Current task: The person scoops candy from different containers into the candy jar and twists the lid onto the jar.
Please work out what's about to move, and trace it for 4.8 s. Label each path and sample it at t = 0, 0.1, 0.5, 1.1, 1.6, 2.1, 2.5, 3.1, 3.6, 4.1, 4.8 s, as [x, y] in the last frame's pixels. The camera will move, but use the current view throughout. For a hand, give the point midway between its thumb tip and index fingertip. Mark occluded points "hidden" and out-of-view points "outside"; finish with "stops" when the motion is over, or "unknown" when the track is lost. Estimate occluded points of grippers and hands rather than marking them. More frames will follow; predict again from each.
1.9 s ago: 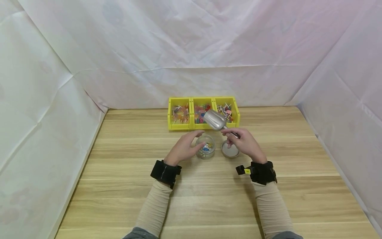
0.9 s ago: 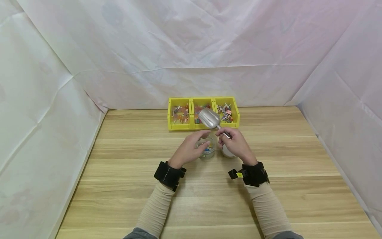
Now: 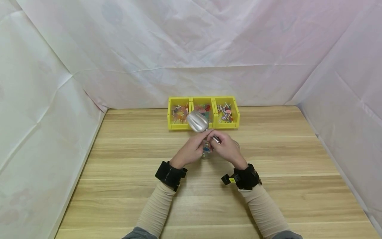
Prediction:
metal candy scoop: [199, 123] [198, 123] [198, 123] [195, 121] [195, 120] [196, 118] [193, 117] [188, 115] [182, 117] stops
left hand: [209, 137] [208, 138] [207, 137] [204, 133] [204, 130] [208, 133] [201, 131] [189, 130] [185, 127] stops
right hand: [208, 142] [207, 142] [205, 144] [201, 141] [203, 136] [201, 140] [204, 138] [218, 135] [222, 133] [223, 132] [224, 129]

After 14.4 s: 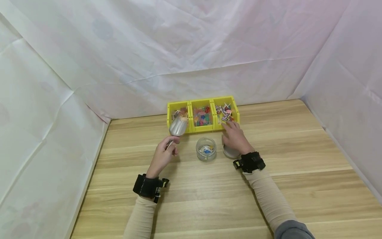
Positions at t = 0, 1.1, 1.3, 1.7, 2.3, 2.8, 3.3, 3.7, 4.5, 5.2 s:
metal candy scoop: [178, 129] [184, 134] [184, 134] [186, 135] [186, 135] [186, 136] [186, 136] [187, 137] [191, 139] [192, 141]
clear candy jar: [206, 149] [206, 149] [206, 149] [206, 149] [206, 149] [206, 149] [206, 148] [208, 147] [210, 144] [211, 143]
left hand: [177, 142] [180, 147] [181, 148] [182, 149] [181, 149] [181, 149] [180, 150] [182, 151] [184, 153] [185, 155]

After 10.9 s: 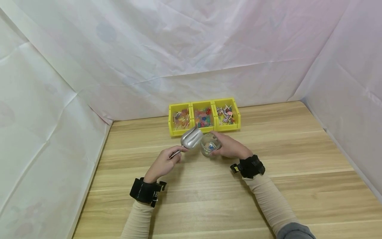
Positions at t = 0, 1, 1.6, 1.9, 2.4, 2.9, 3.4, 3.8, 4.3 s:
metal candy scoop: [190, 140] [185, 137] [182, 136] [181, 136] [180, 135] [177, 133] [177, 130] [179, 126] [181, 124]
left hand: [184, 153] [180, 150] [178, 149] [178, 148] [177, 148] [174, 146] [175, 141] [178, 137] [180, 134]

